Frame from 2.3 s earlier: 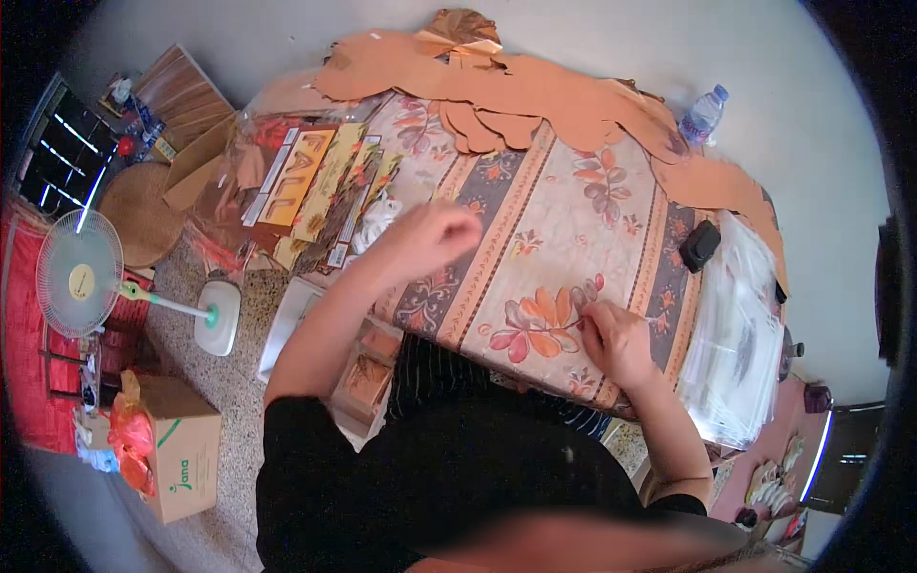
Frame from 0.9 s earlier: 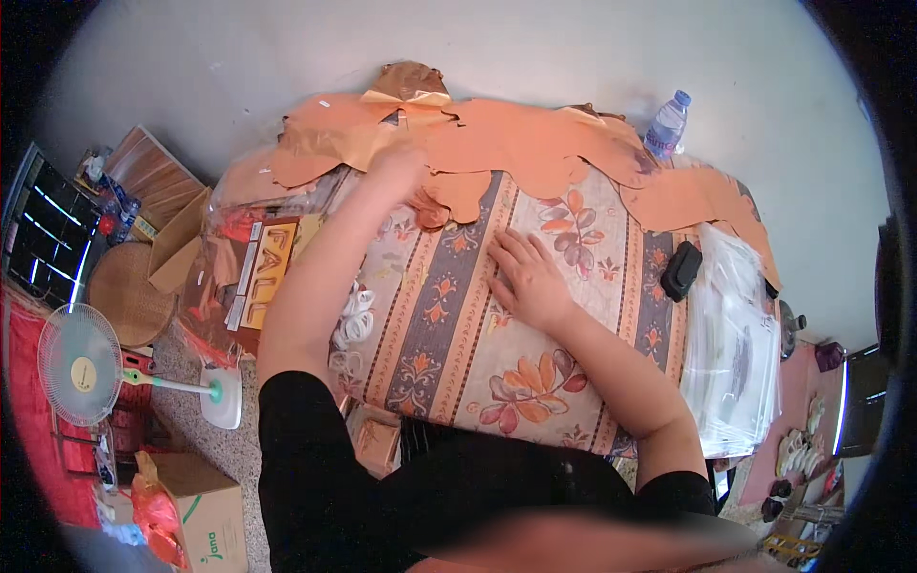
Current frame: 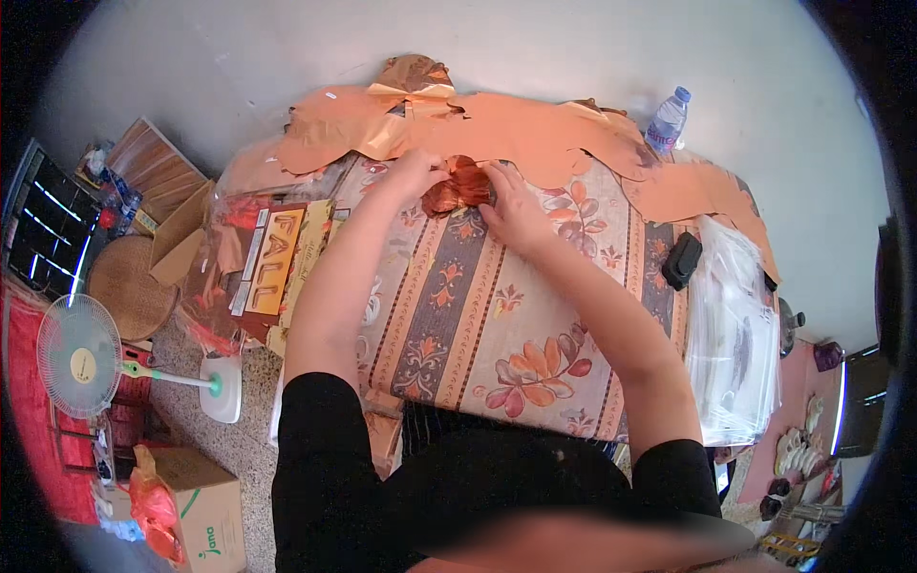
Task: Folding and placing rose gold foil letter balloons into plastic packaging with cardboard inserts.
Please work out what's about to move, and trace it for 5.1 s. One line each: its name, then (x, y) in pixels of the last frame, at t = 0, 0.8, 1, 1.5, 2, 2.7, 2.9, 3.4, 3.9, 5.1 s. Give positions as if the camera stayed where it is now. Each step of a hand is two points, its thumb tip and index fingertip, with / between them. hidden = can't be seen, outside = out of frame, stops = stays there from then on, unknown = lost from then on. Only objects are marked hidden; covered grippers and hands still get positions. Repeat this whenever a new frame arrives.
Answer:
rose gold foil letter A balloon: (375, 132) (382, 130) (385, 91) (338, 31) (471, 228) (547, 317) (543, 310) (523, 321) (536, 320) (536, 320)
left hand: (445, 178)/(441, 175) (436, 138)/(423, 145) (294, 56)/(302, 69) outside (611, 351)/(621, 340) (501, 338)/(509, 290) (511, 294)/(513, 262) (515, 290)/(521, 263) stops
right hand: (485, 206)/(486, 167) (473, 208)/(472, 184) (469, 208)/(468, 187) (470, 206)/(466, 180) (572, 199)/(566, 210) (611, 246)/(619, 228) (539, 211)/(536, 188) (461, 161)/(462, 152) (464, 145)/(475, 150) (450, 140)/(470, 145)

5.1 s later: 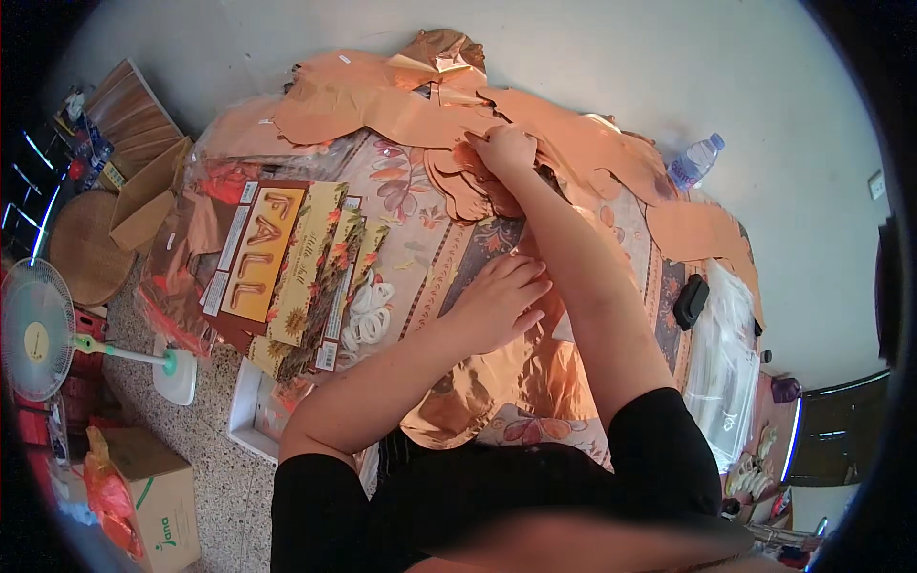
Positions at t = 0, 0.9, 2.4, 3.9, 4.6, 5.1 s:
rose gold foil letter F balloon: (570, 146) (631, 132) (769, 219) (618, 345) (570, 350) (566, 348)
left hand: (536, 316)/(544, 285) (531, 313)/(542, 284) (493, 148)/(476, 125) (512, 308)/(526, 266) (521, 306)/(531, 264) (516, 293)/(528, 256)
right hand: (472, 134)/(489, 143) (676, 67)/(667, 60) (848, 201)/(843, 189) (571, 464)/(554, 433) (561, 300)/(580, 248) unknown

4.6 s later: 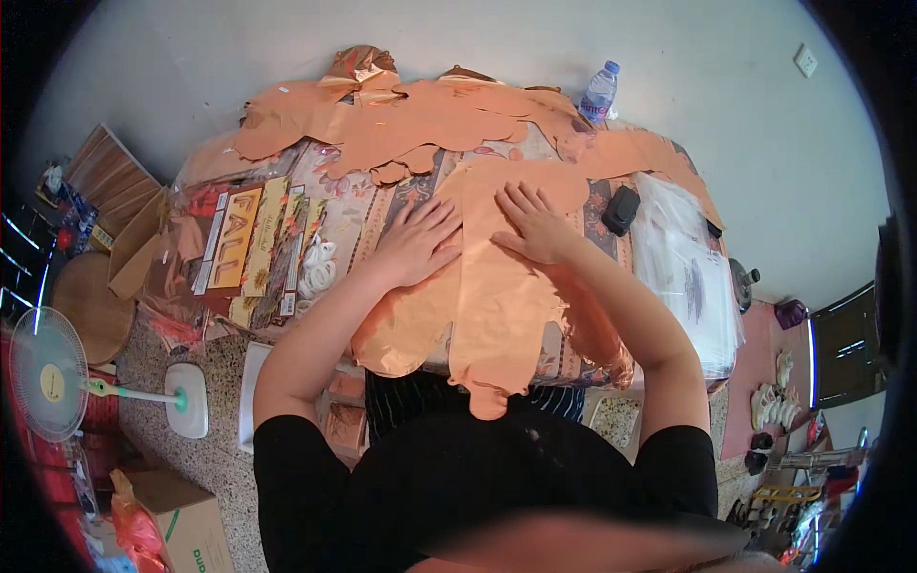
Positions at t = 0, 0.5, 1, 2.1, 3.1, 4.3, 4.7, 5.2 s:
rose gold foil letter F balloon: (502, 272) (495, 270) (489, 278) (498, 251) stops
left hand: (452, 247)/(456, 211) (444, 237)/(449, 204) (464, 231)/(465, 199) (464, 245)/(464, 205) stops

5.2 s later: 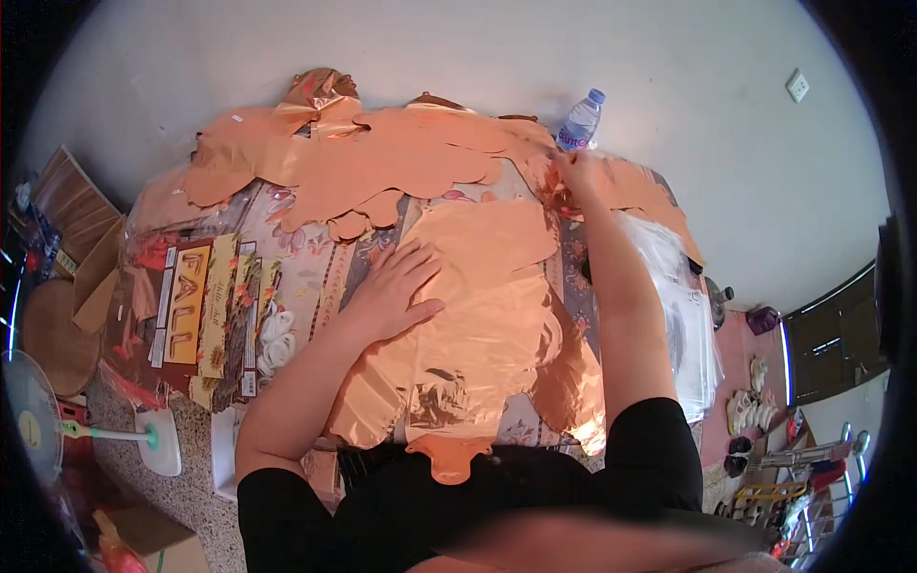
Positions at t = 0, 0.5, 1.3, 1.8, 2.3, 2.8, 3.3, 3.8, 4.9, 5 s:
rose gold foil letter L balloon: (625, 186) (619, 162) (706, 121) (557, 206) (488, 303) (486, 286) (475, 282) (466, 291) (470, 303) (469, 304)
left hand: (437, 307)/(438, 260) (437, 304)/(436, 260) (431, 300)/(429, 259) (433, 300)/(431, 259) (432, 298)/(436, 250) (435, 295)/(438, 255) (423, 305)/(425, 263) (405, 332)/(407, 285) (414, 341)/(421, 289) (414, 341)/(420, 289)
right hand: (555, 150)/(561, 158) (604, 154)/(610, 156) (765, 103)/(759, 89) (598, 204)/(573, 177) (540, 438)/(507, 404) (458, 295)/(463, 244) (452, 292)/(467, 241) (422, 352)/(428, 282) unknown

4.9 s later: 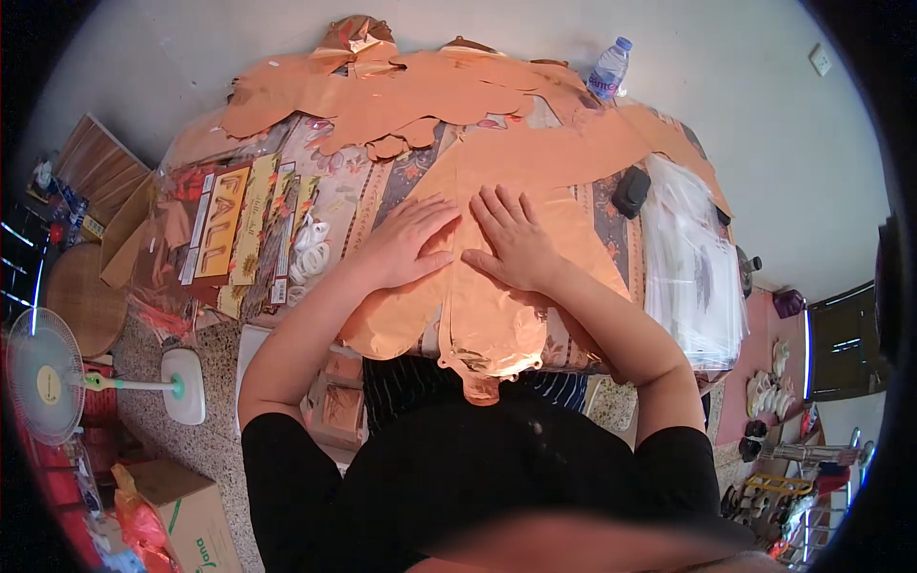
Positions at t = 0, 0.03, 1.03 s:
left hand: (446, 258)/(454, 208) (446, 258)/(453, 208) (462, 198)/(470, 174)

